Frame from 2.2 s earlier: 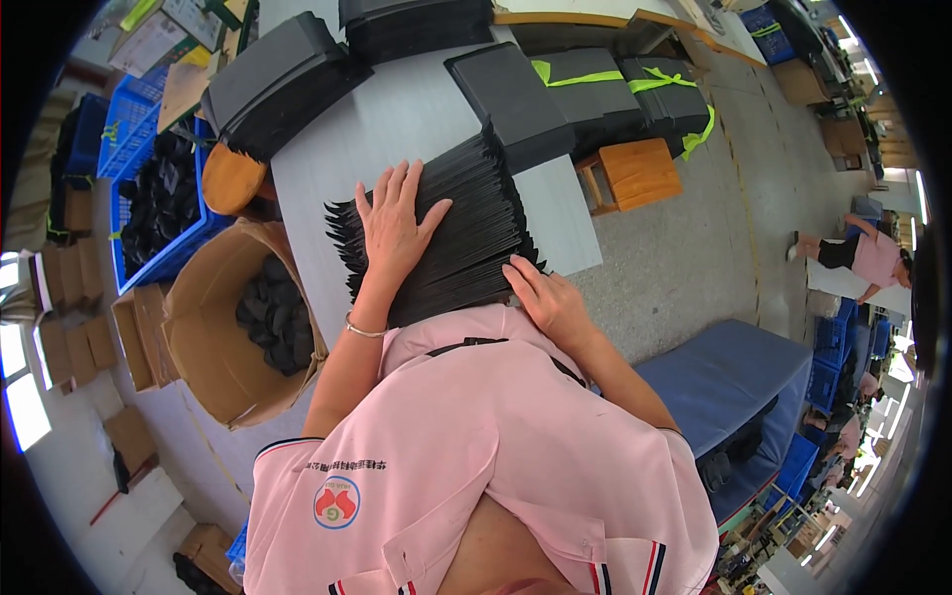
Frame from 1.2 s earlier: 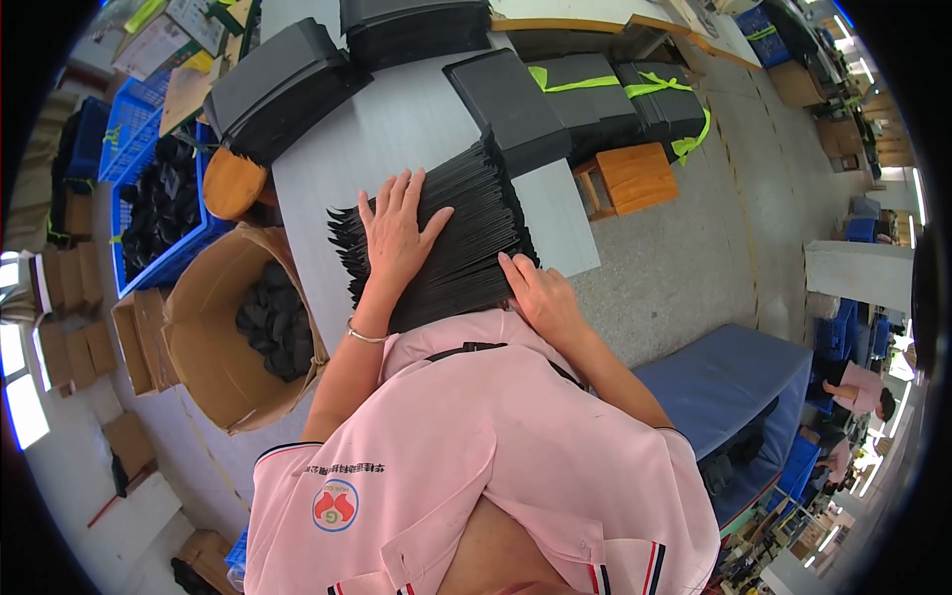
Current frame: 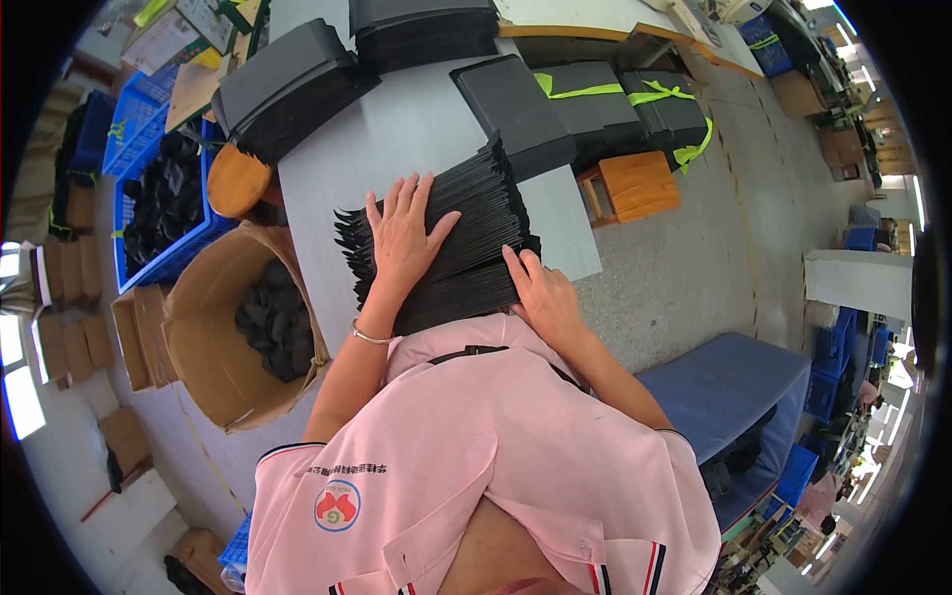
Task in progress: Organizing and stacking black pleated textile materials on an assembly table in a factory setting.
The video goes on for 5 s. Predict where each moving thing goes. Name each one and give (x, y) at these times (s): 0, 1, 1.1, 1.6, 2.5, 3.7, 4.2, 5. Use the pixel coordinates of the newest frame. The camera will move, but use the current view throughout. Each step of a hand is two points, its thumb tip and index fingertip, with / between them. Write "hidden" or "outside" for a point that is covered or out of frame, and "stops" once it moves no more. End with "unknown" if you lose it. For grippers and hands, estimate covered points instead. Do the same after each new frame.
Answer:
right hand: (513, 305)/(509, 249) (514, 303)/(508, 240) (514, 303)/(508, 240) (515, 303)/(507, 247) (513, 299)/(509, 236) (492, 271)/(506, 230) (487, 268)/(499, 226) (484, 258)/(498, 225)

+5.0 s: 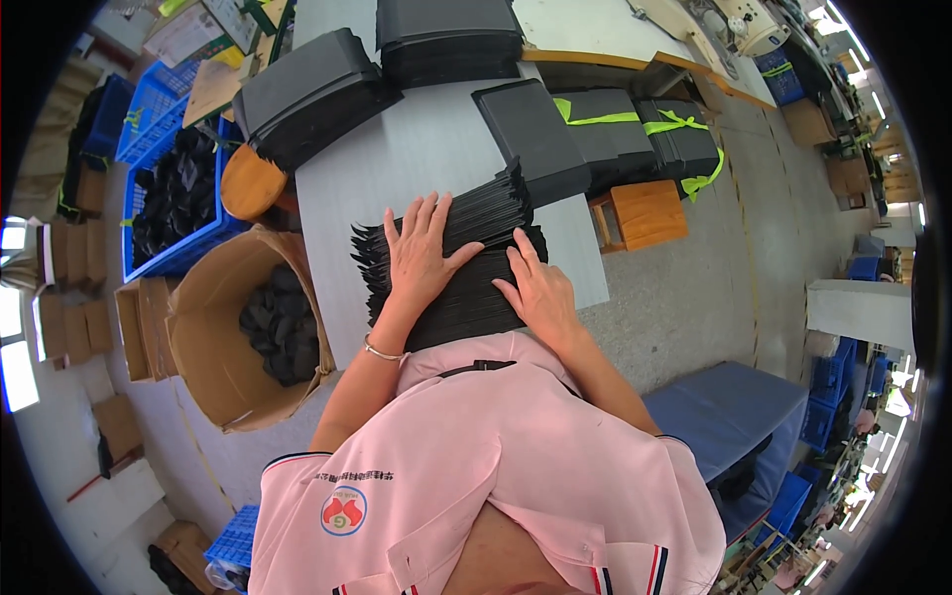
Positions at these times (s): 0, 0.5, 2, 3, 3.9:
right hand: (497, 283)/(513, 252) (487, 277)/(509, 230) (492, 278)/(512, 237) (495, 285)/(513, 253) (488, 279)/(508, 243)

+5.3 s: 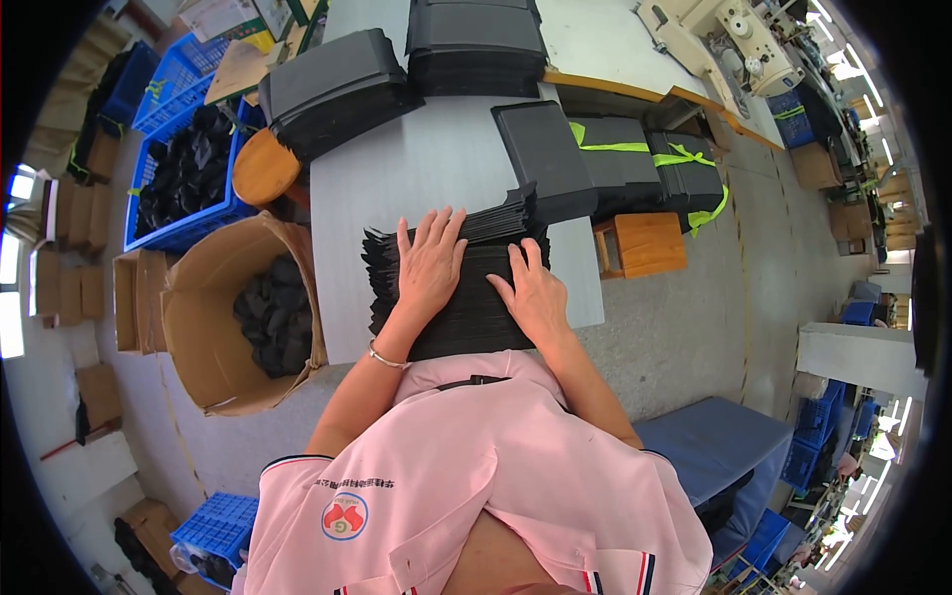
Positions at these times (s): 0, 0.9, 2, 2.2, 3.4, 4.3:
stack of black textile panels: (460, 280) (460, 273) (465, 281) (464, 279) (348, 147) (328, 133)
left hand: (462, 242)/(459, 212) (465, 231)/(450, 201) (465, 229)/(445, 245) (464, 226)/(444, 238) (260, 114)/(254, 109) (342, 47)/(322, 44)
right hand: (491, 276)/(514, 246) (507, 226)/(502, 196) (551, 320)/(552, 319) (516, 317)/(512, 320) (360, 192)/(324, 177) (335, 185)/(317, 134)

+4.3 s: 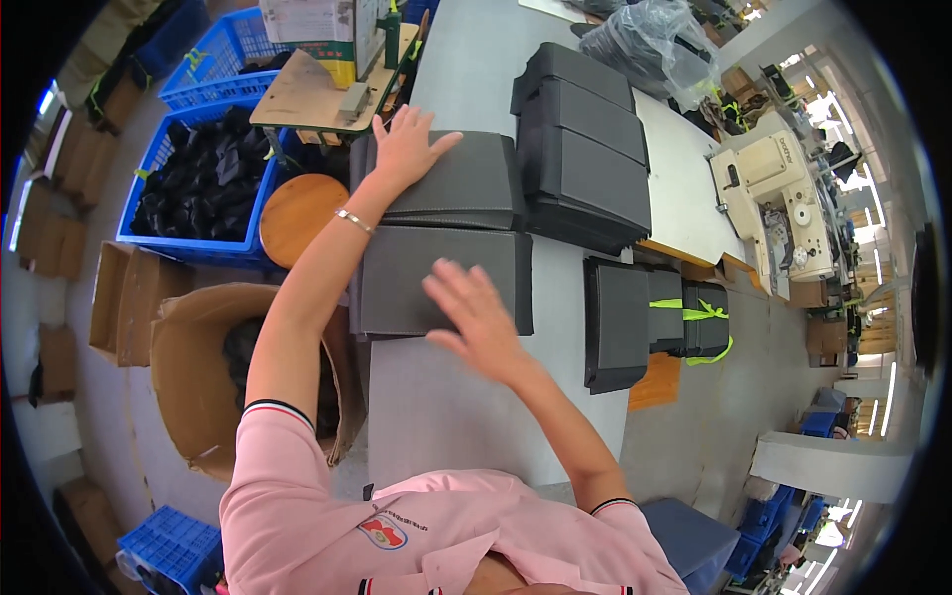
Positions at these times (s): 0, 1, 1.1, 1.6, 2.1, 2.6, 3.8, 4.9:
left hand: (457, 140)/(427, 118) (467, 175)/(444, 136) (470, 177)/(447, 136) (467, 192)/(450, 141) (472, 260)/(459, 207) (590, 429)/(595, 402) (596, 446)/(588, 432) (687, 344)/(675, 338)
right hand: (431, 339)/(430, 281) (468, 315)/(510, 255) (464, 330)/(500, 270) (453, 334)/(469, 273) (498, 406)/(512, 373) (568, 525)/(583, 509) (665, 494)/(669, 487) (678, 354)/(671, 358)

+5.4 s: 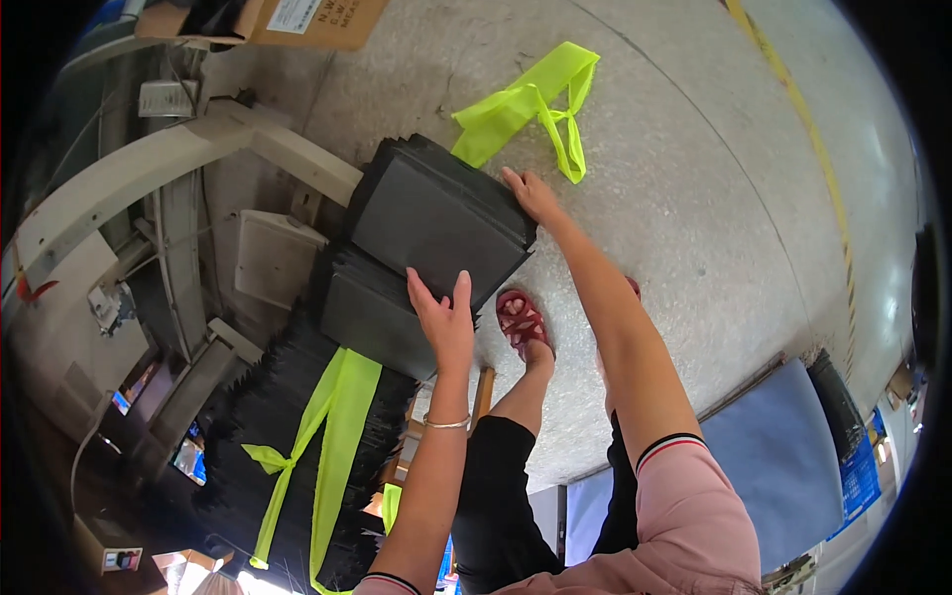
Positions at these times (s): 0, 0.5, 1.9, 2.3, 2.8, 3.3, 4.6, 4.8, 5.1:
stack of black textile panels: (440, 223) (484, 234) outside outside outside outside stops
left hand: (461, 276)/(410, 268) (455, 284)/(419, 272) outside outside outside outside/(381, 592) outside/(313, 593) stops
right hand: (500, 172)/(513, 186) (531, 204)/(530, 222) outside/(436, 589) outside outside outside/(321, 587) outside outside outside

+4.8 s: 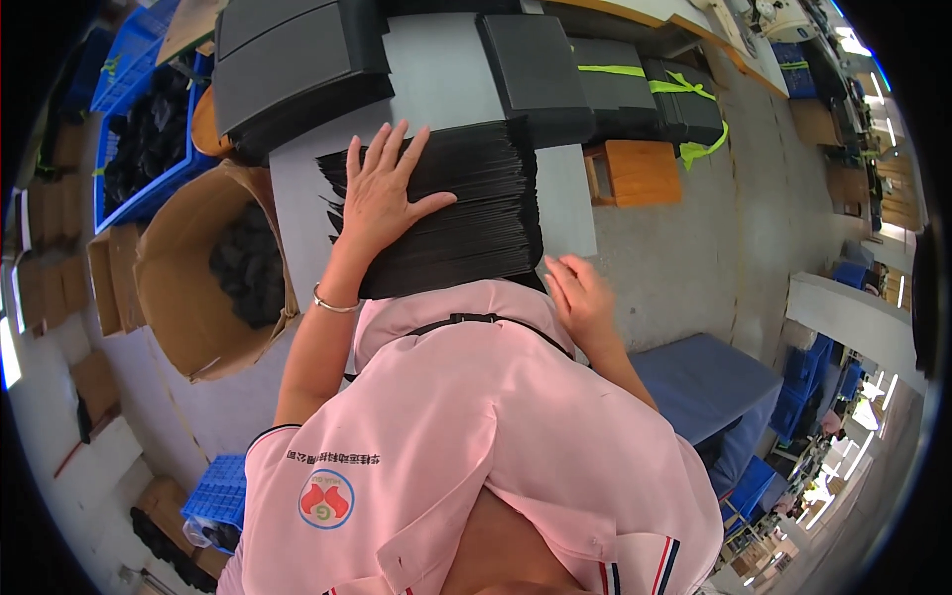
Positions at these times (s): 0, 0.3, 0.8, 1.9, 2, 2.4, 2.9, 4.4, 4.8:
right hand: (549, 278)/(550, 259) (539, 282)/(534, 266) (538, 282)/(532, 266) (531, 283)/(533, 281) (532, 283)/(533, 282) (527, 281)/(521, 267) (526, 283)/(511, 253) (525, 277)/(515, 242) (524, 272)/(516, 249)

